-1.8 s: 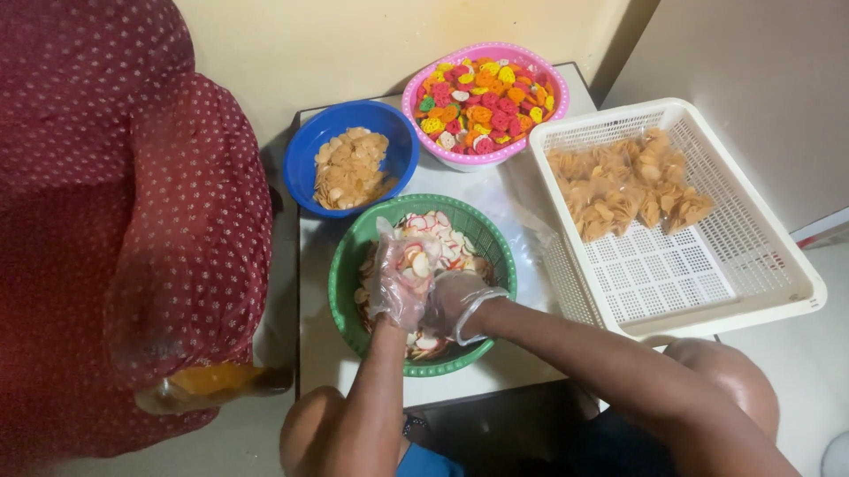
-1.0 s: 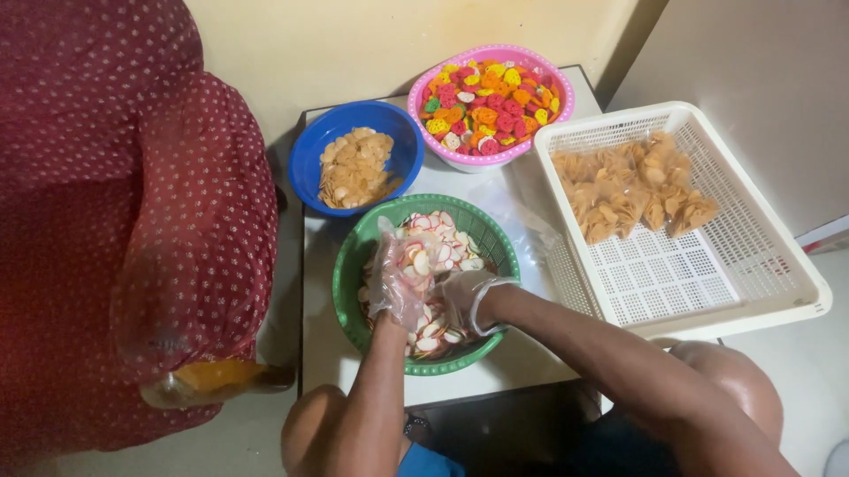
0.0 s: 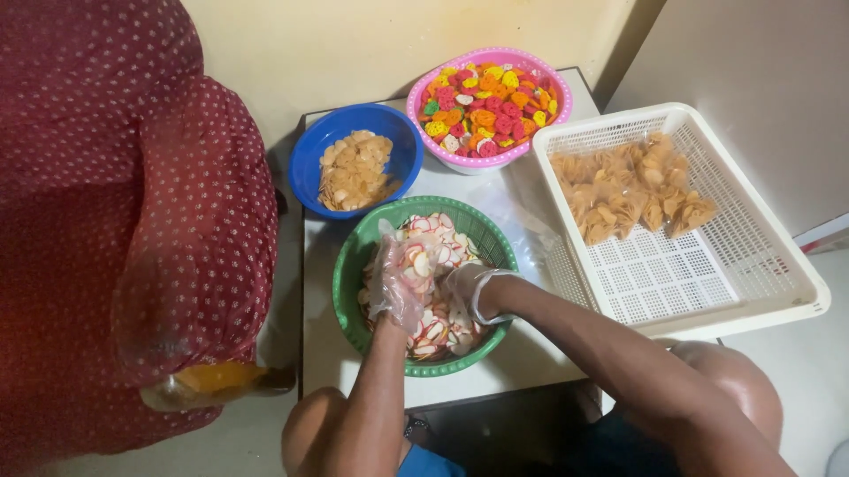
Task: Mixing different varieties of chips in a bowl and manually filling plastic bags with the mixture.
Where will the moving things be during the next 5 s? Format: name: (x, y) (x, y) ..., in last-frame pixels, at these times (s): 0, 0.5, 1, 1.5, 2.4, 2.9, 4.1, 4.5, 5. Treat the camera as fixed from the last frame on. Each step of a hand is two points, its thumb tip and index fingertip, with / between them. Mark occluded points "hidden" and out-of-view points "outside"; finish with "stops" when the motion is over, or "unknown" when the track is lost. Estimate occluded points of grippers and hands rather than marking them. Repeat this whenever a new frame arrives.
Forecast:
clear plastic bag of red-rimmed chips: (418, 261) (418, 262) (423, 259) (439, 263) (443, 269) (440, 270) (420, 266) stops
left hand: (395, 229)/(412, 241) (395, 234)/(406, 240) (401, 230)/(416, 242) (443, 233)/(456, 255) (435, 257)/(436, 262) (430, 224)/(447, 259) (403, 230)/(418, 243) (407, 224)/(417, 235) (398, 221)/(412, 235)
right hand: (471, 319)/(483, 312) (481, 303)/(489, 302) (468, 280)/(457, 279) (453, 225)/(440, 216) (450, 247)/(446, 240) (449, 244)/(443, 240) (438, 291)/(450, 274) (446, 303)/(437, 292) (459, 306)/(458, 303)

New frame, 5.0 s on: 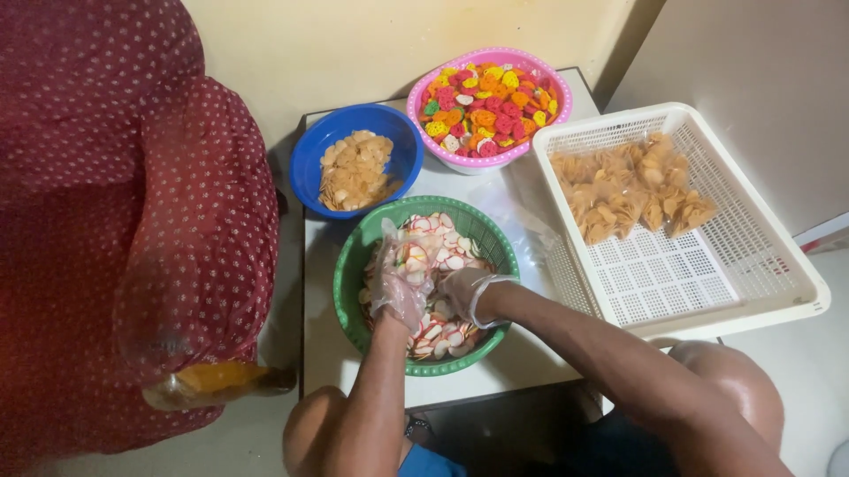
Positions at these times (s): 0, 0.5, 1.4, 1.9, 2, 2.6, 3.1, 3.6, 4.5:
clear plastic bag of red-rimmed chips: (414, 262) (412, 261) (428, 264) (444, 266) (444, 263) (489, 256) (650, 235) (618, 247) (614, 241)
left hand: (399, 220)/(412, 235) (395, 231)/(403, 246) (418, 219)/(424, 227) (426, 223)/(449, 249) (438, 226)/(455, 242) (464, 246)/(475, 242) (575, 238)/(561, 227) (600, 217)/(587, 211) (562, 231)/(550, 221)
right hand: (459, 306)/(458, 302) (461, 278)/(464, 279) (445, 234)/(428, 223) (453, 233)/(449, 232) (450, 233)/(448, 229) (519, 246)/(515, 239) (659, 225)/(653, 223) (621, 246)/(615, 248) (620, 234)/(630, 193)

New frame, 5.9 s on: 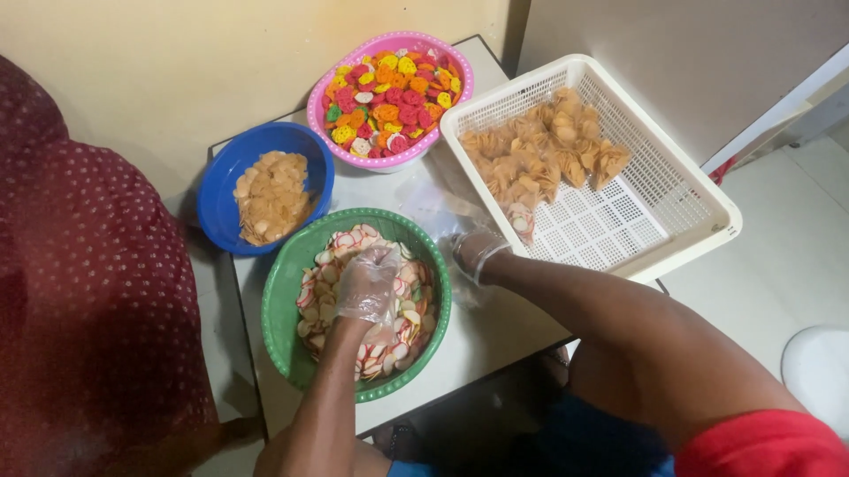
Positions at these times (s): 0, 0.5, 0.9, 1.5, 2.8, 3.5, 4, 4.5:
small clear plastic bag: hidden (450, 232) (396, 244) (352, 249) (364, 240) (355, 236) (361, 249) (366, 253)
left hand: (399, 258)/(395, 255) (370, 259)/(364, 253) (390, 261)/(378, 237) (328, 254)/(322, 258) (364, 265)/(355, 250) (354, 248)/(338, 265) (362, 253)/(358, 251) (371, 256)/(369, 252)
right hand: (462, 255)/(468, 255) (453, 229)/(459, 229) (394, 210)/(390, 209) (396, 177)/(393, 178) (369, 227)/(357, 217) (359, 226)/(370, 225) (356, 266)/(367, 263) (372, 245)/(376, 235)

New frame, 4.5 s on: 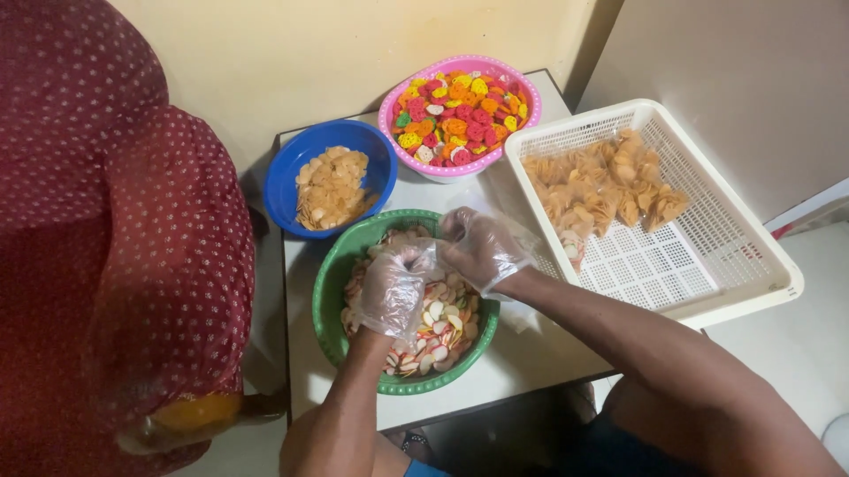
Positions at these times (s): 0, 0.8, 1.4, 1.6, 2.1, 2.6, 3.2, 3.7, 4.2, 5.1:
small clear plastic bag: (427, 254) (422, 258) (416, 253) (413, 255) (390, 260) (374, 262) (381, 266) (384, 262) (405, 259) (412, 273)
left hand: (430, 258)/(428, 254) (411, 219)/(422, 252) (395, 219)/(413, 233) (414, 246)/(416, 248) (383, 248)/(386, 249) (364, 248)/(367, 246) (372, 260)/(368, 263) (362, 260)/(359, 259) (402, 278)/(397, 272) (403, 280)/(404, 271)
right hand: (436, 248)/(441, 239) (430, 250)/(433, 244) (438, 242)/(436, 241) (434, 237)/(434, 241) (418, 284)/(434, 266) (402, 322)/(407, 286) (423, 300)/(418, 286) (419, 267)/(417, 258) (423, 244)/(410, 221) (415, 257)/(395, 235)

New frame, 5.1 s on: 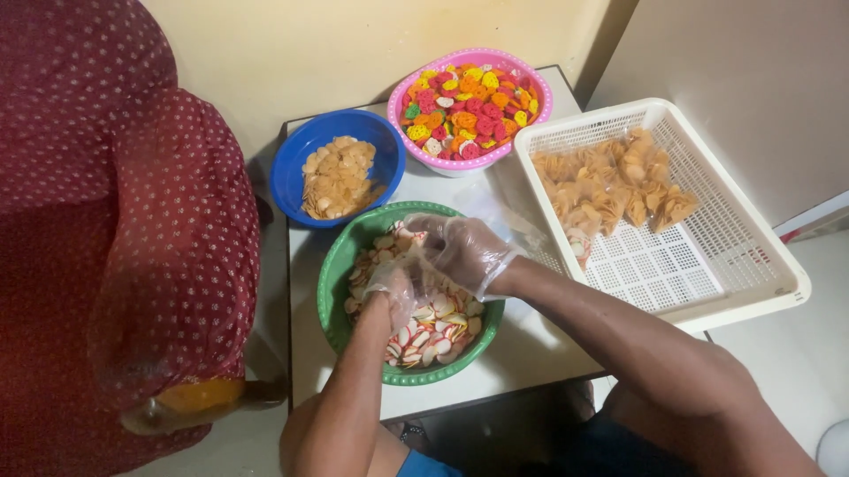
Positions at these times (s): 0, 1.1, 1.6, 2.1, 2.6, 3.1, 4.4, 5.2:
small clear plastic bag: (419, 269) (398, 264) (396, 267) (398, 265) (396, 266) (395, 265) (421, 271) (413, 269)
left hand: (408, 276)/(410, 267) (414, 273)/(400, 252) (412, 276)/(404, 260) (389, 243)/(393, 239) (385, 240)/(391, 238) (416, 243)/(410, 246) (409, 272)/(428, 260) (411, 257)/(422, 258)
right hand: (426, 253)/(406, 230) (423, 306)/(421, 266) (449, 309)/(447, 293) (465, 306)/(451, 312) (436, 300)/(419, 291) (476, 281)/(460, 285) (428, 276)/(431, 256) (444, 242)/(438, 227)

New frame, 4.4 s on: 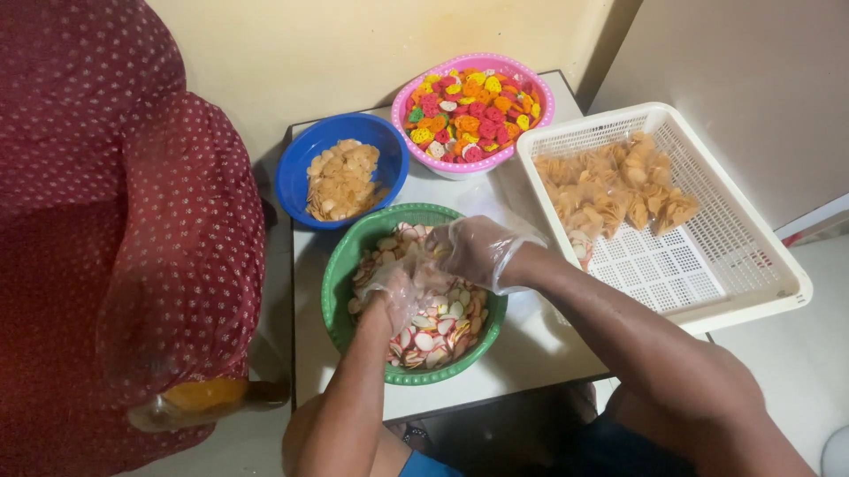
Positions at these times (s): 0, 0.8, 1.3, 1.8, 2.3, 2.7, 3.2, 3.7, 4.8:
small clear plastic bag: (424, 269) (416, 267) (408, 268) (411, 261) (402, 262) (401, 262) (396, 264) (399, 259) (421, 265)
left hand: (412, 270)/(431, 258) (415, 255)/(425, 256) (407, 239)/(410, 261) (410, 240)/(419, 239) (366, 245)/(393, 233) (389, 227)/(412, 231) (400, 234)/(404, 246) (389, 236)/(397, 250) (414, 238)/(430, 234)
right hand: (433, 272)/(435, 253) (447, 240)/(442, 224) (429, 312)/(440, 276) (447, 323)/(441, 308) (442, 320)/(436, 309) (423, 319)/(423, 301) (450, 301)/(442, 296) (438, 266)/(433, 241) (437, 238)/(421, 223)

